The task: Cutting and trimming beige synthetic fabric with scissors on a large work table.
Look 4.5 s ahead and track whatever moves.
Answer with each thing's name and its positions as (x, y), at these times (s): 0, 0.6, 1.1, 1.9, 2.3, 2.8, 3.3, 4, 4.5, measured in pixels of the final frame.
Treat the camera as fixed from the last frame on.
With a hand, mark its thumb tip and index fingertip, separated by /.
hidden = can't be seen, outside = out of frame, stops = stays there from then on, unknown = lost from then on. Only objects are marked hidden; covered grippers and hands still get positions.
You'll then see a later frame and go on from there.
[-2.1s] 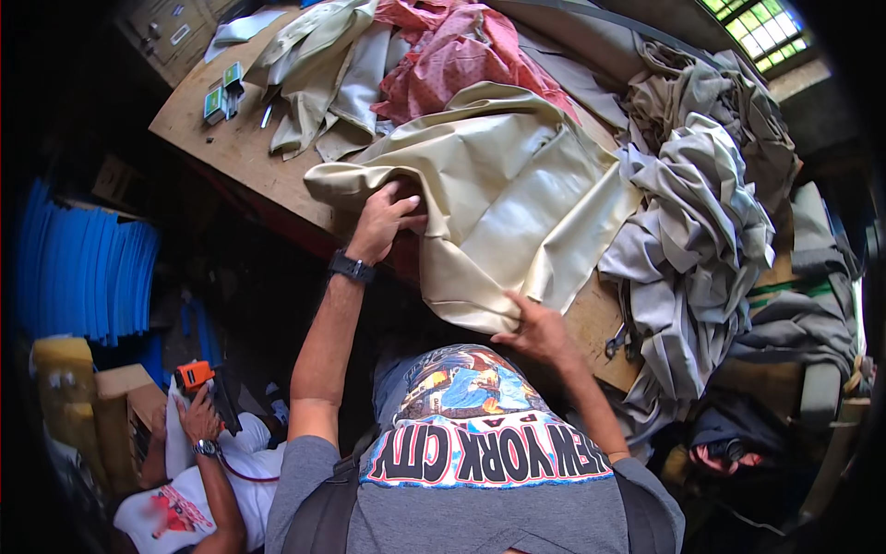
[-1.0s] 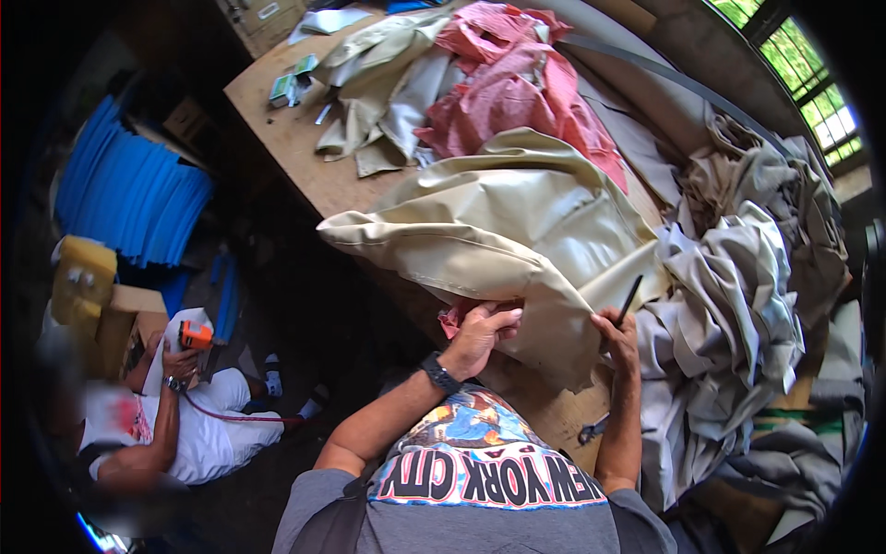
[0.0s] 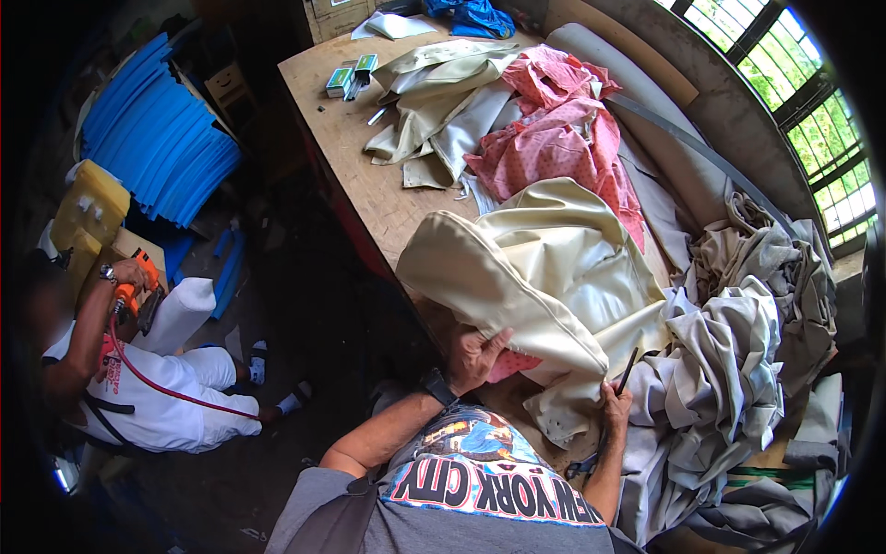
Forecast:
beige synthetic leather cover: (544, 291) (557, 294) (553, 296) (562, 313) (562, 312) (547, 316) (532, 318) (525, 309) (527, 313)
long thin dark knife: (626, 374) (652, 375) (637, 365) (599, 404) hidden hidden hidden (525, 446) (517, 395)
left hand: (508, 334)/(513, 329) (546, 400)/(546, 390) (541, 371)/(538, 353) (535, 358)/(530, 343) (540, 335)/(531, 342) (503, 366)/(505, 343) (457, 364)/(481, 357) (477, 382)/(477, 370) (487, 374)/(466, 381)
right hand: (604, 384)/(603, 393) (623, 368)/(622, 356) (607, 360)/(598, 351) (579, 401)/(577, 398) (536, 396)/(539, 390) (494, 408)/(505, 400) (472, 452)/(471, 448) (517, 460)/(521, 465) (552, 413)/(541, 394)

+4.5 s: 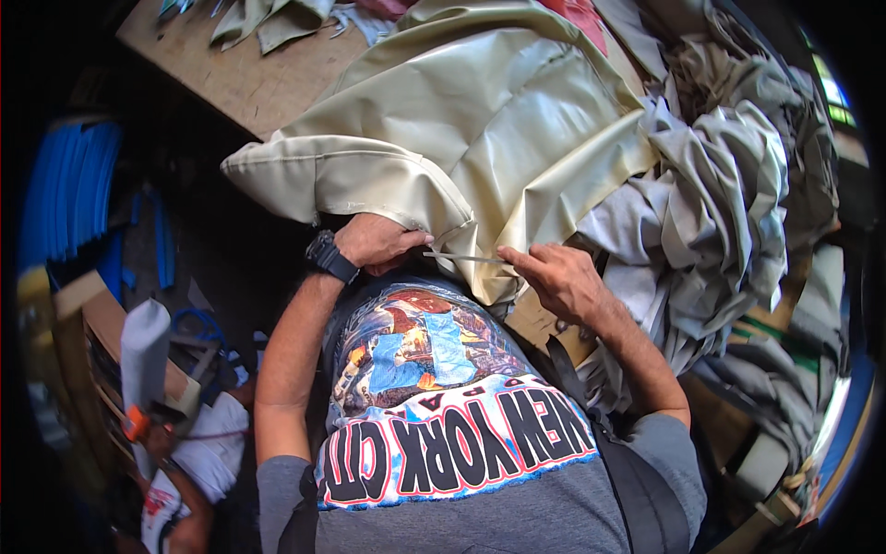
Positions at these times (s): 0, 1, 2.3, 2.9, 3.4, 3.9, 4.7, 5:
beige synthetic leather cover: (464, 145) (454, 135) (450, 134) stops
long thin dark knife: (473, 258) (453, 248) (454, 245) (463, 246) (460, 246) (452, 242) (456, 250) (448, 237)
left hand: (429, 237)/(407, 251) (448, 233)/(437, 232) (449, 229)/(433, 228) (435, 216)/(431, 210) (432, 230)/(428, 221) (440, 230)/(433, 224) (435, 213)/(425, 208) (439, 217)/(429, 209)
right hand: (524, 273)/(504, 252) (486, 262)/(473, 249) (490, 255)/(474, 246) (512, 248)/(496, 239) (500, 254)/(484, 244) (490, 252)/(471, 238) (505, 255)/(488, 240) (484, 247)/(471, 236)

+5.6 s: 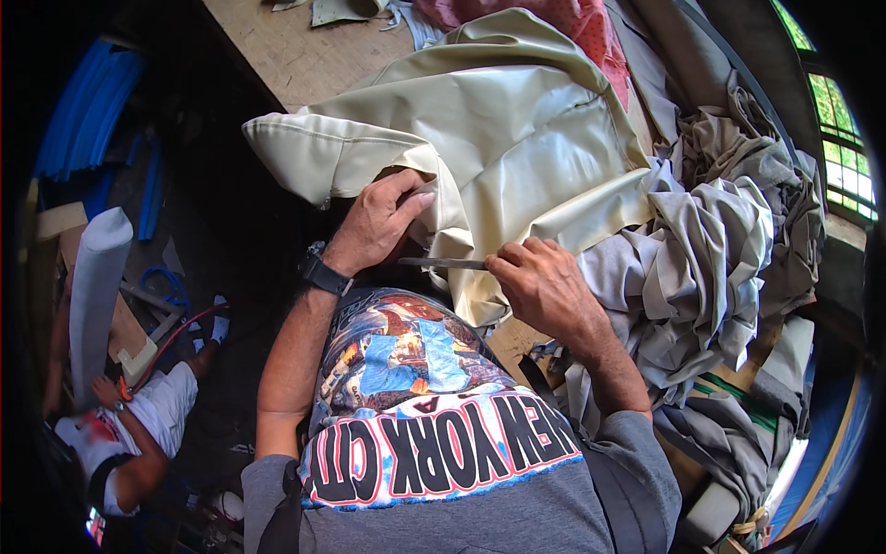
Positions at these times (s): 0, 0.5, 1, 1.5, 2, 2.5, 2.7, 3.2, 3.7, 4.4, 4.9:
beige synthetic leather cover: (471, 150) (476, 149) (473, 149) (475, 147) (476, 149) (480, 148) (477, 149) (484, 147) (482, 150) (485, 148) (486, 167)
long thin dark knife: (457, 263) (453, 247) (443, 236) (453, 242) (429, 231) (436, 226) (465, 230) (432, 230) (465, 240) (470, 245) (524, 232)
left hand: (431, 201)/(426, 192) (436, 217)/(421, 207) (438, 219)/(426, 219) (422, 189)/(418, 181) (420, 191)/(416, 180) (421, 184)/(418, 177) (424, 178)/(422, 170) (432, 180)/(427, 180) (445, 172)/(439, 169) (445, 154)/(438, 156) (398, 237)/(390, 213)
right hand: (508, 280)/(496, 263) (494, 264)/(482, 249) (478, 249)/(469, 237) (501, 247)/(490, 234) (462, 239)/(456, 229) (469, 236)/(460, 225) (506, 245)/(496, 233) (466, 250)/(454, 233) (499, 262)/(494, 249) (504, 270)/(497, 255) (503, 280)/(497, 267)

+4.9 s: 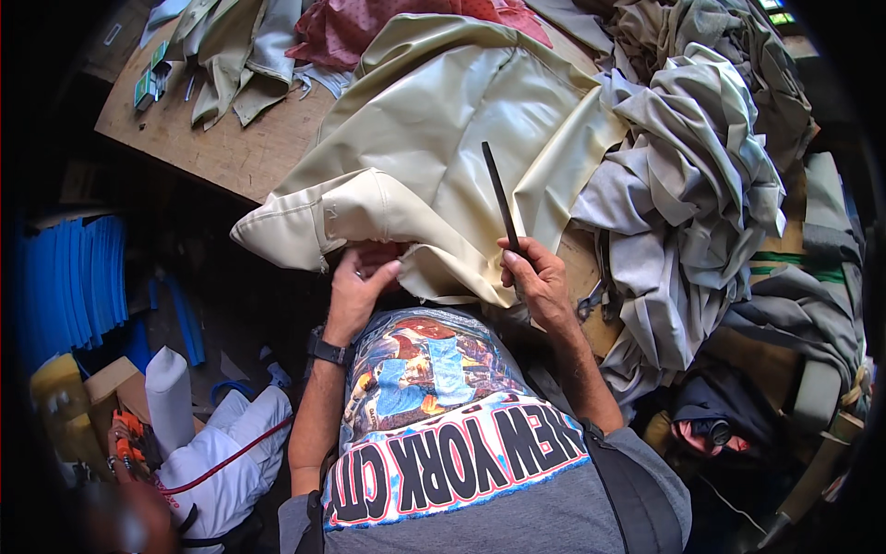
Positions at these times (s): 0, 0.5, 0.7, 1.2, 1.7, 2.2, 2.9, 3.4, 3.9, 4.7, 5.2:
beige synthetic leather cover: (440, 166) (433, 189) (440, 192) (444, 184) (439, 177) (439, 182) (442, 181) (440, 179) (436, 187) stops
long thin dark knife: (503, 205) (518, 241) (560, 213) (559, 232) (594, 244) (569, 248) (567, 251) (578, 259) hidden hidden hidden
left hand: (397, 264)/(384, 247) (412, 301)/(410, 290) (412, 301)/(409, 295) (377, 255)/(396, 258) (402, 242)/(418, 252) (428, 278)/(433, 266) (428, 298)/(430, 263) (422, 305)/(420, 295) (432, 288)/(415, 269) (426, 277)/(412, 258) (418, 275)/(410, 250)
right hand: (505, 258)/(496, 248) (522, 278)/(515, 274) (545, 249)/(557, 237) (538, 266)/(542, 256) (566, 277)/(574, 268) (554, 265)/(556, 264) (551, 270)/(550, 272) (570, 276)/(570, 269) (576, 254)/(581, 232) (446, 199)/(443, 209) (451, 192)/(438, 202)

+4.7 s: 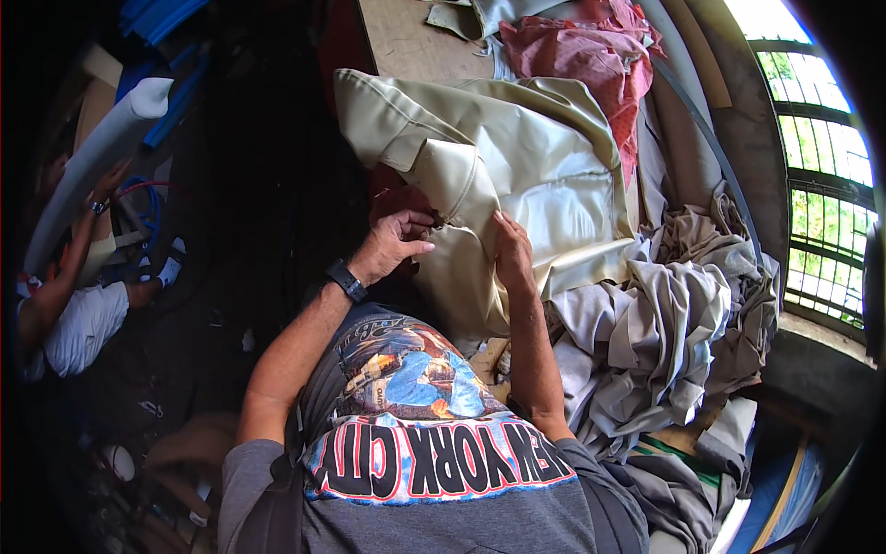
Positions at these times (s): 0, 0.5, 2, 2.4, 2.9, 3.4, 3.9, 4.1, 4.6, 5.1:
beige synthetic leather cover: (498, 194) (498, 193) (497, 188) (496, 188) (496, 187) (497, 186) (499, 184) (498, 182) (516, 188) (533, 223)
left hand: (433, 246)/(432, 225) (429, 239)/(436, 218) (432, 241)/(433, 210) (428, 237)/(428, 206) (426, 224)/(426, 216) (429, 218)/(427, 207) (431, 227)/(424, 217) (434, 238)/(427, 226) (450, 257)/(457, 240) (466, 247)/(473, 244)
right hand: (498, 211)/(487, 216) (498, 212)/(481, 210) (487, 213)/(477, 224) (487, 212)/(475, 223) (489, 211)/(477, 222) (490, 209)/(478, 215) (485, 227)/(493, 217) (454, 249)/(456, 239) (459, 255)/(463, 247) (502, 346)/(508, 344)

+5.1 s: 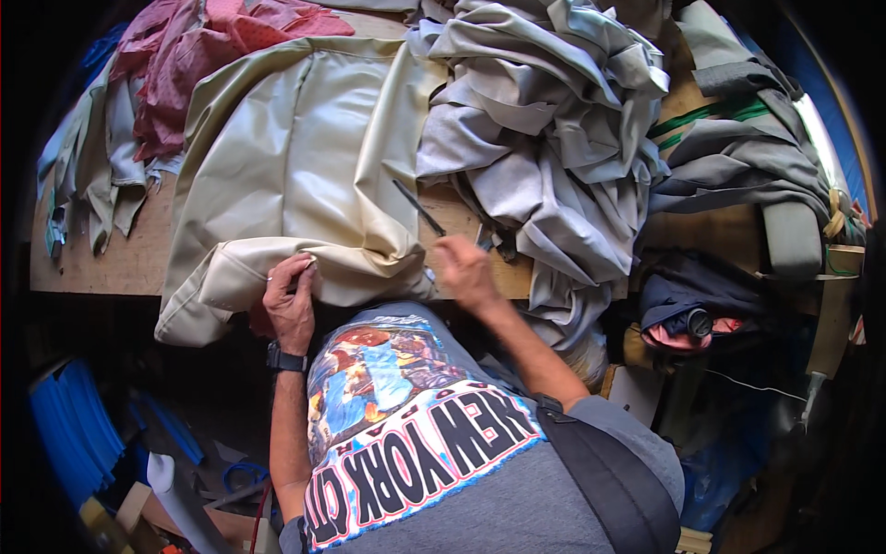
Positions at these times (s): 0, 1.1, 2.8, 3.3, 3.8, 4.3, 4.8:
beige synthetic leather cover: (312, 187) (289, 196) (283, 197) (289, 199) (281, 200) (276, 206) (266, 217)
long thin dark knife: (422, 211) (422, 211) (422, 211) (422, 211) (436, 224) (317, 263) (299, 280)
metal tailor scissors: (490, 235) (389, 258) (391, 237) (483, 269) (436, 317) stops
left hand: (311, 269)/(310, 262) (326, 271)/(324, 264) (327, 293)/(325, 284) (280, 309)/(295, 302) (308, 281)/(320, 284) (319, 285)/(316, 280) (319, 296)/(308, 277)
right hand: (439, 255)/(443, 246) (428, 295)/(445, 248) (431, 272)/(448, 243) (507, 278)/(525, 263) (476, 240)/(480, 227) (401, 237)/(395, 229) (378, 234)/(369, 231)

